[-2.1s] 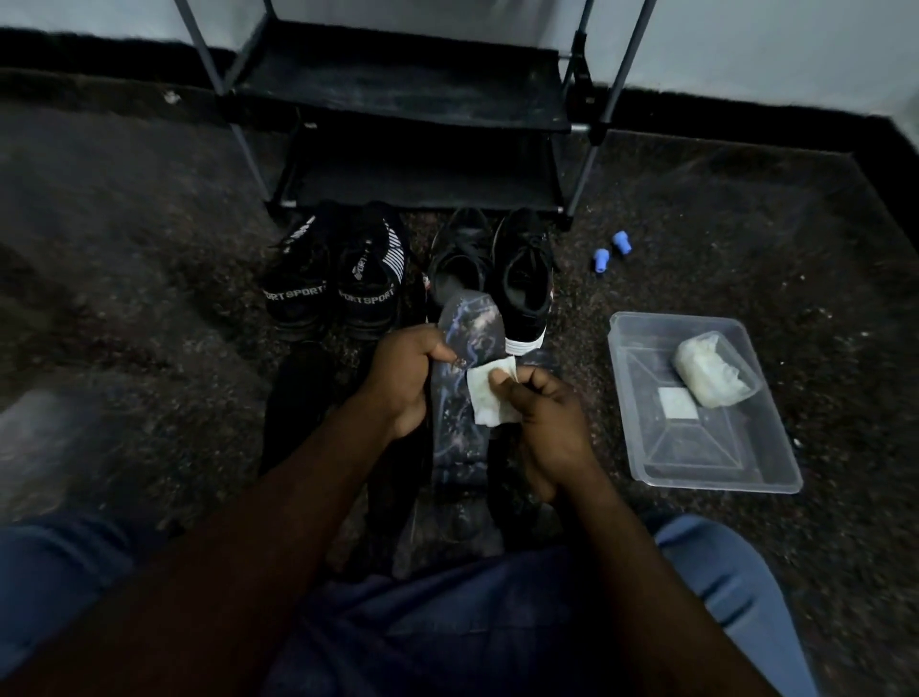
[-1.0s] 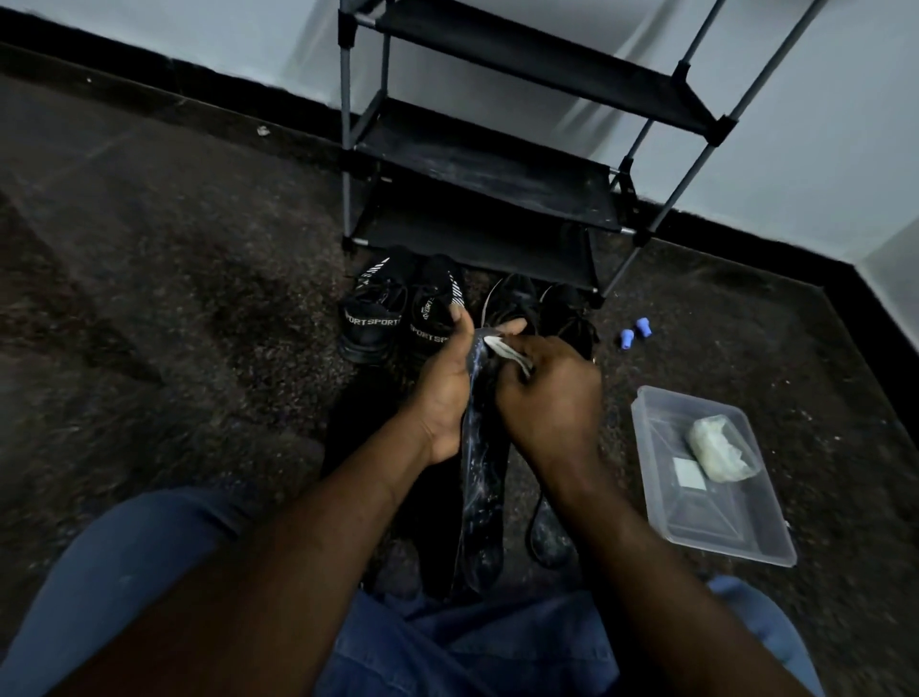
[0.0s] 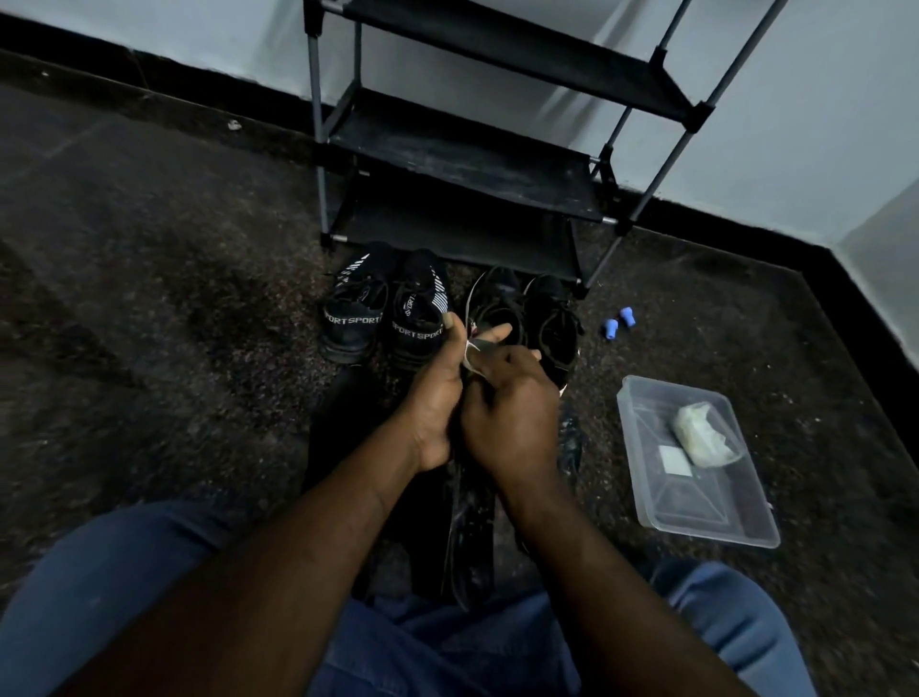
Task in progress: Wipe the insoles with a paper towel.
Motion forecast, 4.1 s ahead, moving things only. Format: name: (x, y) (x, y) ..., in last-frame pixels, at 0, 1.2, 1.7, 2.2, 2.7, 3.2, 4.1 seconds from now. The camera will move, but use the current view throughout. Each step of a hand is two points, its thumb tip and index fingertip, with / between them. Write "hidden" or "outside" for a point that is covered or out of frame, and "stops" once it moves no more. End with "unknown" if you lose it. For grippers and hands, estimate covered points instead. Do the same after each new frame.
dusty dark insole: (465, 467) (474, 465) (475, 465) (465, 473) (453, 464) (460, 452) (448, 434)
folded white paper towel: (470, 354) (483, 354) (484, 360) (469, 370) (453, 388) (464, 350) (446, 382)
left hand: (450, 314)/(505, 334) (457, 329)/(503, 352) (458, 336)/(502, 358) (454, 329)/(501, 354) (429, 313)/(489, 340) (439, 311)/(489, 345) (433, 310)/(490, 338)
right hand: (481, 373)/(464, 343) (481, 379)/(469, 353) (486, 383)/(473, 356) (472, 393)/(456, 369) (469, 401)/(448, 371) (478, 364)/(466, 343) (450, 403)/(435, 377)

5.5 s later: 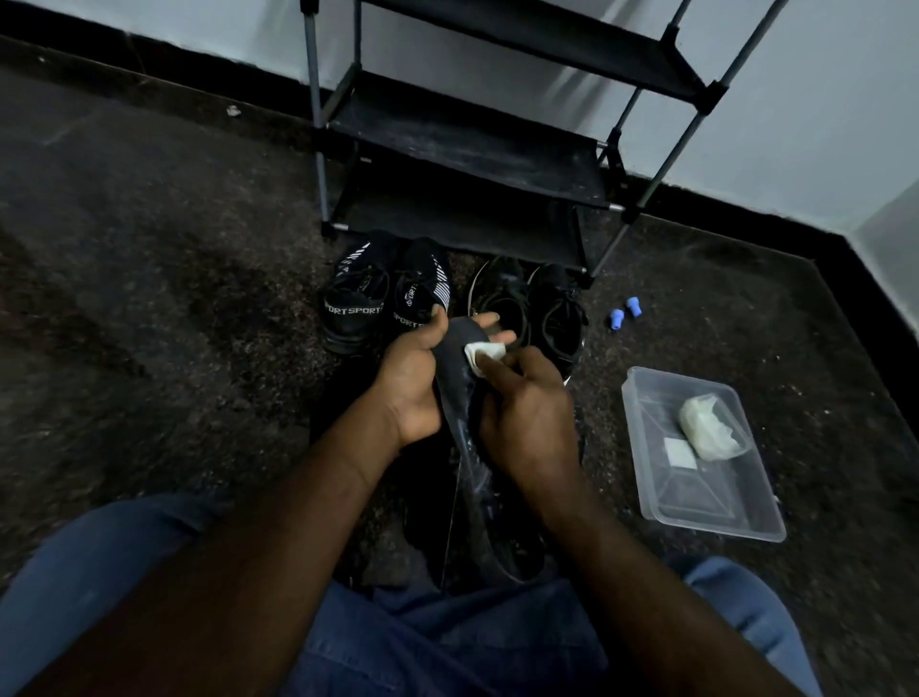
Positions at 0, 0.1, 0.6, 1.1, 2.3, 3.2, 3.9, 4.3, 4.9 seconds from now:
dusty dark insole: (470, 438) (468, 436) (462, 443) (455, 439) (456, 444) (479, 429) (471, 440) (451, 435) (467, 423)
folded white paper towel: (484, 355) (479, 346) (474, 352) (463, 357) (470, 363) (492, 380) (486, 348) (454, 359) (486, 362)
left hand: (437, 310)/(489, 327) (434, 309)/(486, 329) (452, 317)/(499, 342) (442, 310)/(492, 331) (458, 316)/(502, 340) (434, 307)/(480, 326) (454, 315)/(500, 336) (434, 303)/(485, 322) (424, 304)/(477, 317)
right hand: (493, 384)/(479, 355) (488, 375)/(473, 348) (477, 381)/(469, 351) (467, 384)/(459, 359) (477, 400)/(466, 374) (507, 421)/(493, 385) (495, 373)/(483, 349) (458, 389)/(439, 355) (492, 396)/(484, 369)

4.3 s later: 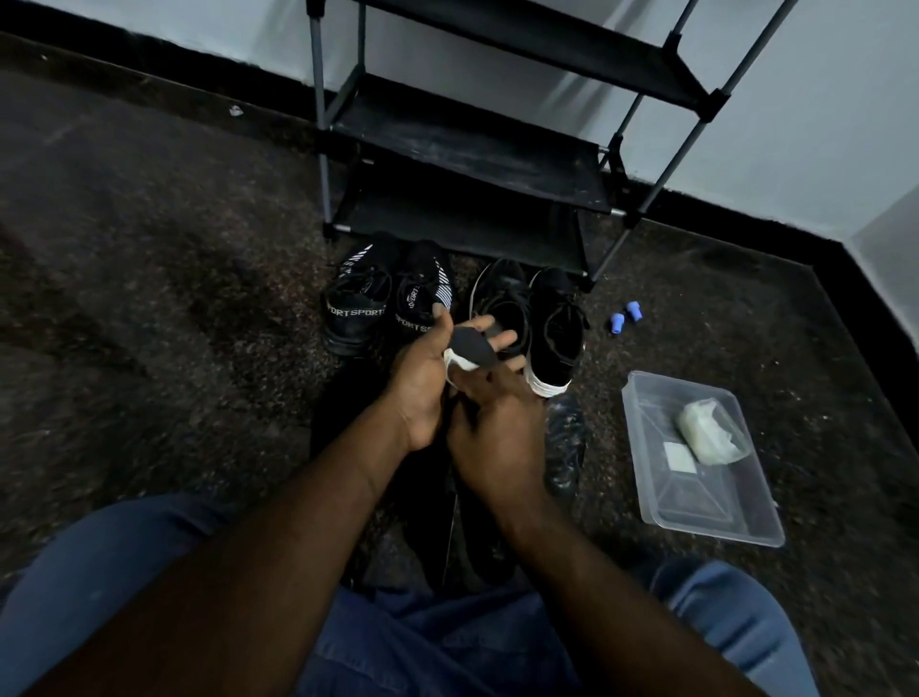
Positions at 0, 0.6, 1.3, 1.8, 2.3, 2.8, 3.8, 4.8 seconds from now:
dusty dark insole: (454, 438) (469, 426) (452, 422) (473, 444) (472, 436) (484, 426) (468, 407) (462, 401)
folded white paper towel: (458, 362) (490, 365) (451, 374) (489, 346) (489, 381) (508, 371) (460, 363) (450, 369)
left hand: (438, 307)/(488, 326) (428, 307)/(480, 321) (433, 308)/(481, 325) (445, 311)/(492, 333) (438, 305)/(494, 320) (469, 312)/(538, 350) (451, 306)/(521, 345) (438, 302)/(506, 338)
right hand: (462, 392)/(443, 358) (495, 399)/(487, 372) (454, 408)/(434, 385) (502, 380)/(490, 351) (493, 389)/(487, 381) (514, 381)/(512, 366) (462, 372)/(446, 354) (452, 378)/(435, 358)

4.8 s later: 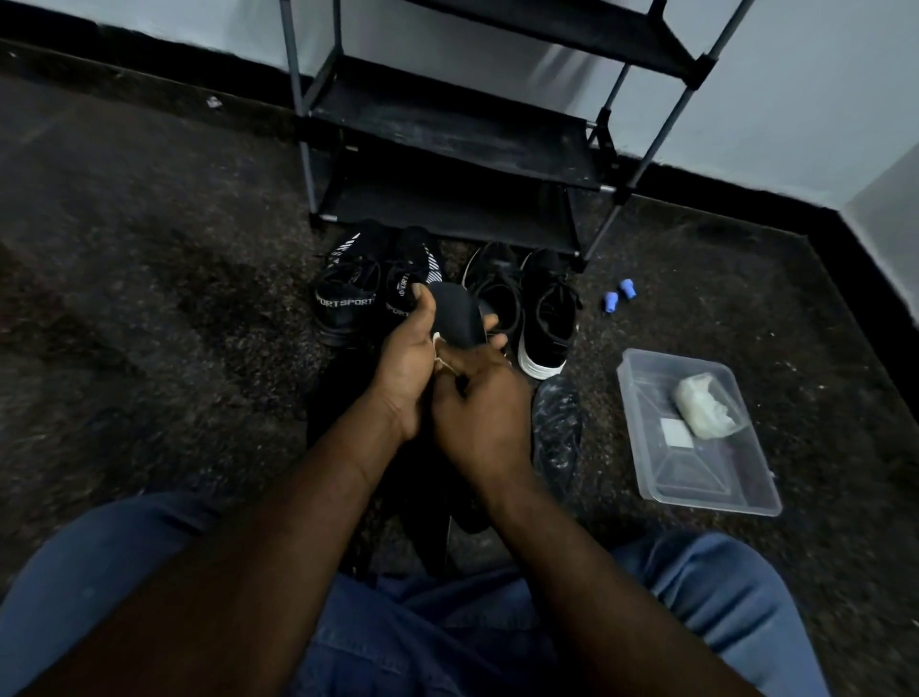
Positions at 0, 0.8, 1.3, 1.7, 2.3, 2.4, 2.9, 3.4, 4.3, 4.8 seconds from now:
dusty dark insole: (454, 385) (466, 390) (459, 388) (470, 383) (469, 382) (472, 384) (472, 397) (467, 395) (486, 396) (481, 401)
folded white paper towel: (439, 354) (448, 391) (484, 356) (497, 359) (493, 344) (496, 346) (495, 351) (476, 354) (514, 332) (540, 350)
left hand: (424, 287)/(495, 320) (443, 295)/(504, 326) (434, 292)/(488, 315) (474, 311)/(517, 341) (467, 306)/(507, 331) (469, 309)/(509, 334) (467, 316)/(507, 341) (468, 311)/(506, 358) (476, 320)/(513, 339) (495, 353)/(508, 353)
right hand: (441, 362)/(424, 343) (454, 397)/(432, 379) (491, 342)/(484, 348) (504, 352)/(501, 353) (503, 358)/(495, 338) (505, 355)/(496, 339) (497, 359)/(494, 346) (476, 359)/(464, 344) (523, 345)/(517, 327) (543, 335)/(530, 340)

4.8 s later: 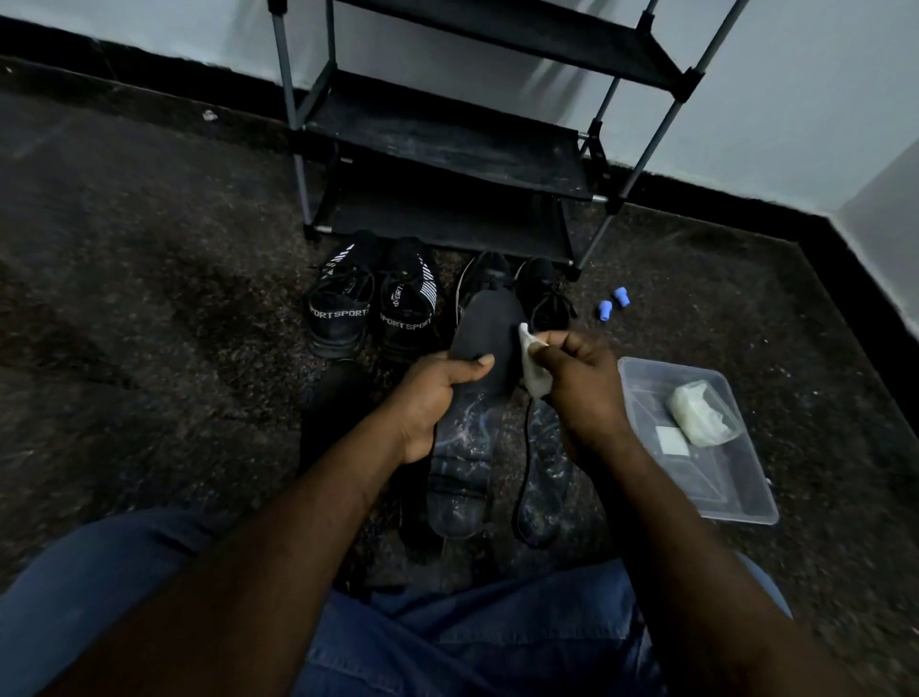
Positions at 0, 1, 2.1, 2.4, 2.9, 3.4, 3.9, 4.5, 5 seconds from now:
dusty dark insole: (474, 412) (484, 442) (482, 447) (476, 441) (481, 431) (482, 426) (474, 410) (465, 426) (466, 431)
folded white paper towel: (533, 361) (493, 328) (477, 331) (485, 315) (507, 301) (498, 303) (522, 363) (503, 378) (499, 320)
left hand: (488, 364)/(501, 364) (484, 413)/(514, 355) (469, 405)/(507, 335) (468, 408)/(500, 326) (470, 401)/(491, 320) (471, 392)/(491, 311) (470, 360)/(485, 325) (458, 317)/(502, 336) (462, 322)/(499, 340)
right hand: (535, 346)/(523, 350) (506, 332)/(503, 328) (486, 347)/(476, 335) (497, 328)/(488, 317) (518, 312)/(508, 302) (504, 323)/(497, 313) (529, 345)/(522, 338) (512, 357)/(510, 362) (513, 344)/(500, 325)

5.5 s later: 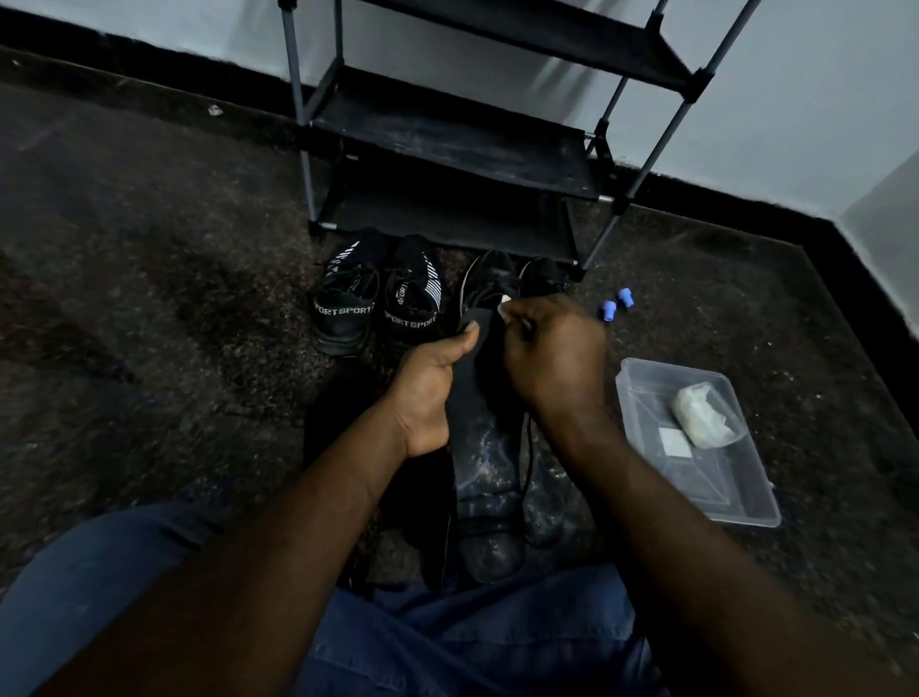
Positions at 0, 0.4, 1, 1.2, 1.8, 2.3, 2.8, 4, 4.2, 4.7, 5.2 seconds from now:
dusty dark insole: (485, 434) (464, 428) (461, 423) (459, 421) (457, 416) (465, 415) (466, 405) (472, 370) (466, 385) (457, 378) (450, 382)
folded white paper towel: (504, 305) (482, 351) (469, 362) (456, 365) (449, 369) (470, 356) (519, 368) (519, 362) (461, 370) (438, 403) (429, 418)
left hand: (481, 331)/(513, 341) (451, 318)/(497, 331) (449, 316)/(497, 331) (446, 313)/(491, 325) (444, 313)/(487, 325) (447, 313)/(492, 326) (436, 304)/(487, 317) (470, 323)/(508, 342) (471, 314)/(510, 359) (433, 299)/(496, 334) (422, 293)/(485, 325)
right hand: (518, 319)/(508, 305) (497, 377)/(483, 357) (483, 368)/(494, 367) (476, 372)/(485, 366) (462, 370)/(475, 372) (480, 360)/(494, 363) (527, 358)/(523, 348) (528, 362)/(540, 347) (469, 365)/(468, 350) (447, 401)/(436, 385) (440, 416)/(430, 399)

